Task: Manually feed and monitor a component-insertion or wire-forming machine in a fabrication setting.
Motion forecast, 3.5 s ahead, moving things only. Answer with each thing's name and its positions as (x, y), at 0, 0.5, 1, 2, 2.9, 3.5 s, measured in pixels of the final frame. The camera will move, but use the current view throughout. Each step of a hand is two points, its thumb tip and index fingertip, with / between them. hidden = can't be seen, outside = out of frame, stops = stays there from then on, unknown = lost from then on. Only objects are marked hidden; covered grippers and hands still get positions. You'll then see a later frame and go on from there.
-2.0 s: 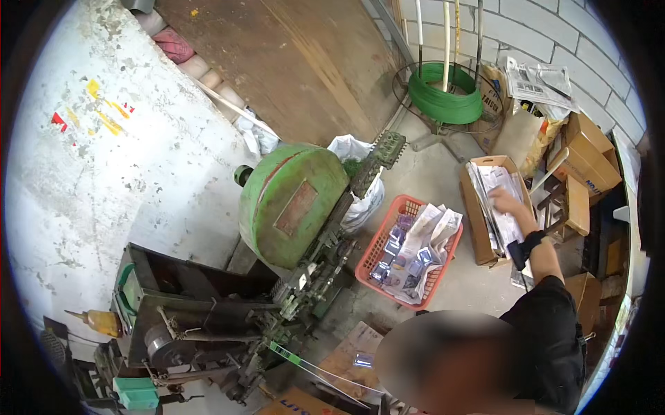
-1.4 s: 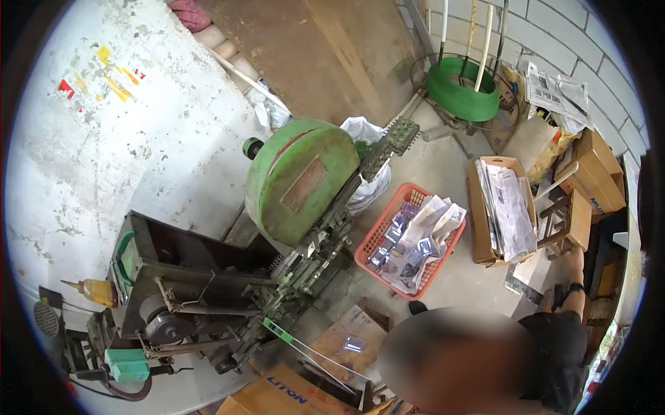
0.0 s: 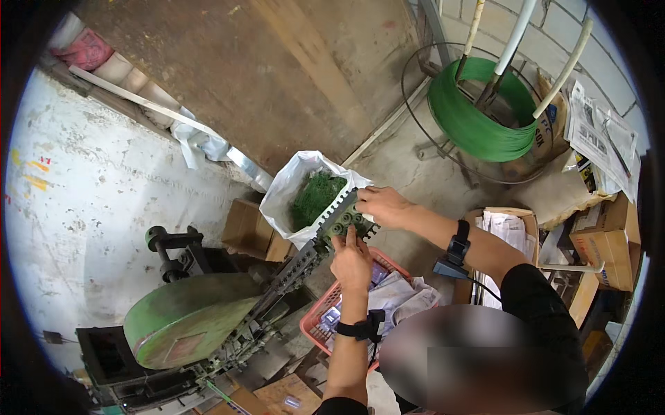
left hand: (358, 241)/(352, 231) (385, 288)/(380, 281) (387, 316)/(387, 314) (370, 344)/(382, 336) (340, 378)/(350, 372) (315, 398)/(322, 393)
right hand: (368, 213)/(362, 208) (377, 214)/(365, 208) (385, 223)/(358, 206) (379, 245)/(369, 234) (290, 316)/(289, 309) (425, 270)/(417, 273)

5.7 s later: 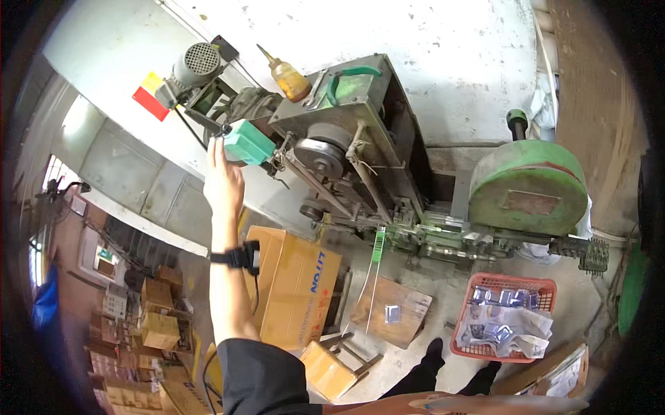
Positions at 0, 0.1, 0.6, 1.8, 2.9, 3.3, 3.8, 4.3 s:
left hand: (232, 179)/(220, 153) (220, 147)/(211, 124) (232, 202)/(222, 186) (338, 364)/(340, 357) (409, 374)/(415, 376) (410, 375)/(415, 379) (419, 390)/(420, 387) (463, 367)/(462, 369)
right hand: (542, 352)/(538, 353) (540, 347)/(535, 349) (512, 376)/(510, 376) (560, 296)/(556, 295) (542, 334)/(541, 332) (525, 335)/(522, 334) (533, 314)/(531, 313) (540, 326)/(539, 321)

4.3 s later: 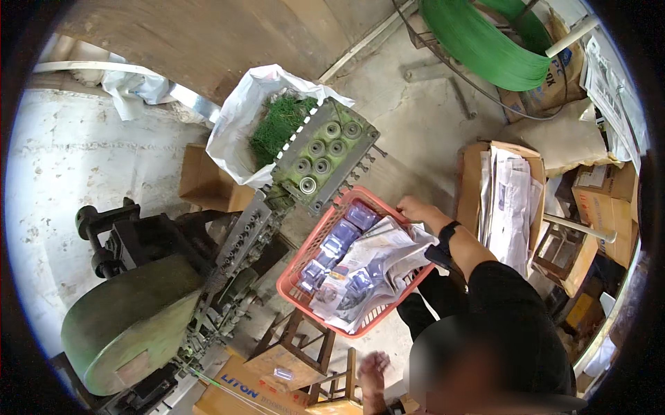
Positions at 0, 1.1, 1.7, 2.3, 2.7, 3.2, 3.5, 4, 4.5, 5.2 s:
strand of green wire: hidden hidden (175, 13) (208, 75) (227, 108) (286, 112) (284, 121) hidden hidden hidden
left hand: (372, 358)/(377, 353) (365, 387)/(367, 380) (423, 365)/(420, 355) (427, 361)/(426, 349) (430, 351)/(432, 344) (445, 347)/(446, 339) (445, 349)/(446, 342) (448, 347)/(448, 340) (428, 350)/(429, 343) (378, 407)/(380, 403)

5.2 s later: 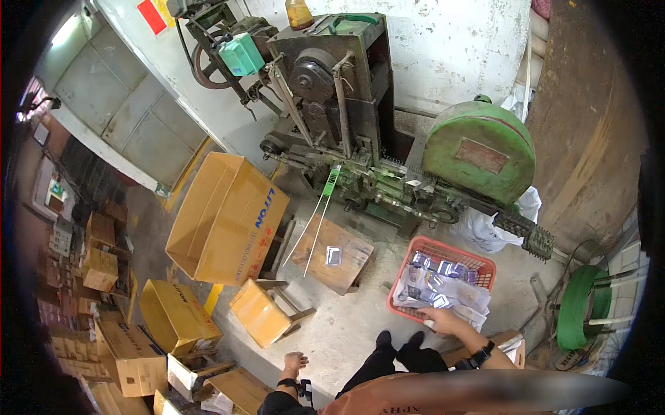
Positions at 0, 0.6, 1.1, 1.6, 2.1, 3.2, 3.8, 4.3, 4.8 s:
stack of green wire clips: (328, 189) (328, 189) (328, 189) (328, 189) (328, 189) (328, 189) (328, 189) (319, 215) (301, 269)
left hand: (303, 351)/(306, 351) (281, 334)/(286, 335) (324, 272)/(325, 272) (306, 285)/(308, 286) (317, 312)/(320, 313) (311, 291)/(320, 288) (281, 270)/(293, 276) (294, 269)/(307, 279) (299, 262)/(311, 270)
right hand: (429, 322)/(425, 311) (352, 240)/(353, 226) (346, 213)/(341, 197) (344, 269)/(348, 269) (441, 300)/(448, 295) (336, 301)/(333, 306) (346, 199)/(344, 180) (334, 216)/(333, 211) (312, 270)/(312, 265)

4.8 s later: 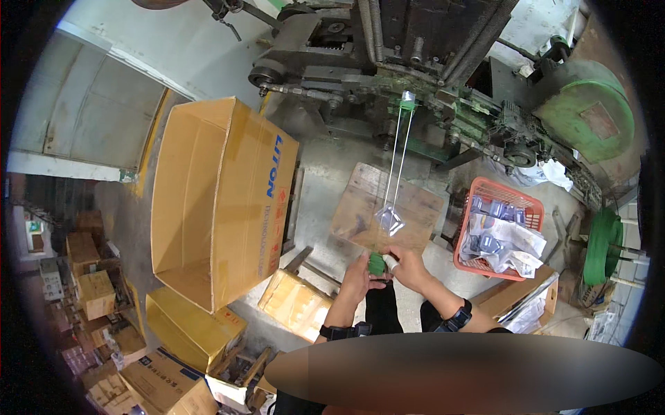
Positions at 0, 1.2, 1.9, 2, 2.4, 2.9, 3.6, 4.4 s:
green-handled cutting pliers: hidden hidden hidden hidden hidden (455, 220) (467, 262) (490, 264)
stack of green wire clips: (376, 265) (363, 219) (363, 213) stops
small bunch of green wire clips: (407, 105) (407, 105) (407, 105) (407, 105) (407, 105) (407, 105) (387, 193) (478, 278)
left hand: (365, 251)/(381, 256) (359, 210)/(353, 208) (296, 228)/(297, 227) (295, 234)/(296, 234) (289, 298)/(295, 301) (368, 131)/(363, 131) (380, 185)/(385, 190) (453, 256)/(456, 259)
right hand: (387, 258)/(383, 251) (440, 282)/(431, 272) unknown

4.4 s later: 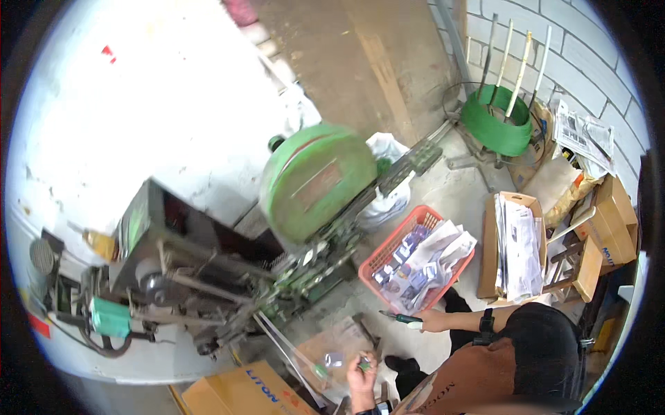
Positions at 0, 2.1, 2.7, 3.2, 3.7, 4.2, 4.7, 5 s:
green-handled cutting pliers: (403, 319) (349, 255) (343, 259) (412, 261) (502, 155) (460, 114) (411, 121) (390, 136)
left hand: (358, 357)/(364, 355) (311, 281)/(322, 276) (311, 282)/(322, 277) (311, 282)/(321, 276) (305, 290)/(315, 285) (337, 323)/(344, 319) (361, 339)/(367, 337) (371, 346)/(376, 343)
right hand: (410, 327)/(415, 326) (346, 264)/(353, 267) (341, 268)/(349, 271) (416, 270)/(416, 275) (502, 163)/(504, 172) (458, 121)/(465, 123) (423, 130)/(425, 131) (401, 144)/(402, 144)

